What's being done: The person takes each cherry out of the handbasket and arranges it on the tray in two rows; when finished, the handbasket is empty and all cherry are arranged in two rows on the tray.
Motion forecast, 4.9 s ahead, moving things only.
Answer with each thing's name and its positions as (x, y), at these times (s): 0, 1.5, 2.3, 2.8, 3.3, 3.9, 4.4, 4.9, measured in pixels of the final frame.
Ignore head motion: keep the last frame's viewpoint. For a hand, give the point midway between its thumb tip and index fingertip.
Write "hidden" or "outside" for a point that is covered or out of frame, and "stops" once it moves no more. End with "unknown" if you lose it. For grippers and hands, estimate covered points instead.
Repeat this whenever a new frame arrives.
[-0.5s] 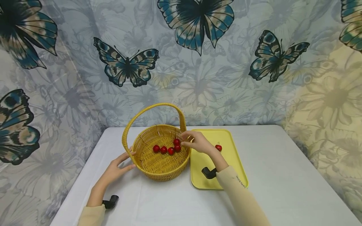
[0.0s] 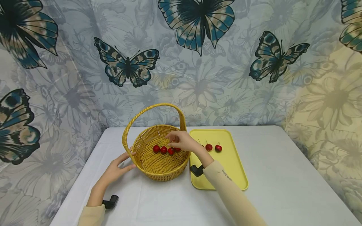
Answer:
red cherry: (156, 149) (156, 149) (155, 146) (151, 141) (150, 139) (150, 138) (152, 140) (157, 143)
right hand: (171, 142) (160, 145) (159, 147) (154, 143) (153, 140) (154, 138) (156, 140) (159, 144)

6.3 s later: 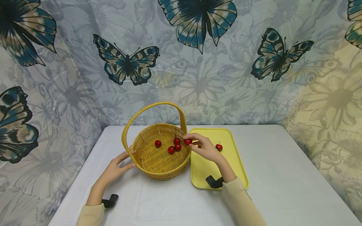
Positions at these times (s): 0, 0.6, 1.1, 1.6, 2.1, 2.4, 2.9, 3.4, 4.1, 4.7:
red cherry: (188, 141) (202, 142) (216, 143) (223, 144) (228, 147) stops
right hand: (191, 142) (205, 143) (219, 143) (227, 143) (231, 146) (231, 146) (231, 147) (231, 146) (231, 146) (232, 142)

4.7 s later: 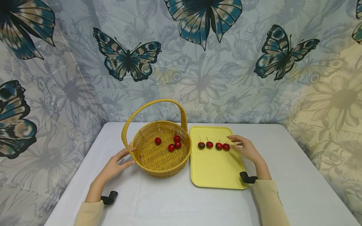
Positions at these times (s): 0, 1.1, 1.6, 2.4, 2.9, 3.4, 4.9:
right hand: (233, 141) (213, 139) (195, 138) (168, 136) (164, 135) (163, 137) (162, 143)

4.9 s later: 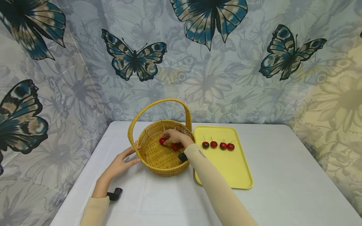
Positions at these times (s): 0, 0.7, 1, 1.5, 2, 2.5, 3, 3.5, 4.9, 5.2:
red cherry: (162, 141) (159, 134) (160, 134) (160, 135) (166, 133) (176, 136) (188, 141) (201, 144) (209, 154) (208, 154)
right hand: (166, 142) (163, 135) (163, 135) (164, 136) (170, 134) (180, 138) (193, 142) (206, 145) (213, 155) (213, 155)

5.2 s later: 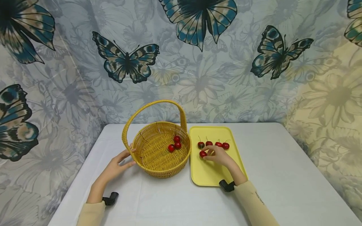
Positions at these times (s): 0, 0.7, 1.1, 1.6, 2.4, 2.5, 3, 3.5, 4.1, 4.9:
right hand: (208, 155) (208, 156) (208, 156) (208, 156) (209, 156) (208, 155) (208, 156) (209, 155) (207, 147) (179, 142)

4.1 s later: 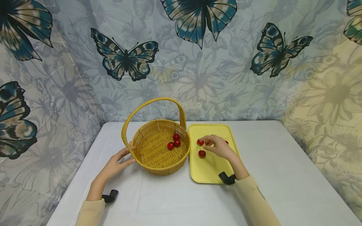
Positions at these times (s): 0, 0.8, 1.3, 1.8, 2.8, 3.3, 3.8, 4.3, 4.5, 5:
red cherry: (170, 146) (170, 146) (170, 146) (171, 146) (169, 145) (170, 143) (173, 143) (181, 145) (184, 144) (199, 144)
right hand: (206, 145) (179, 140) (172, 143) (174, 146) (172, 146) (173, 145) (176, 145) (182, 147) (186, 147) (201, 146)

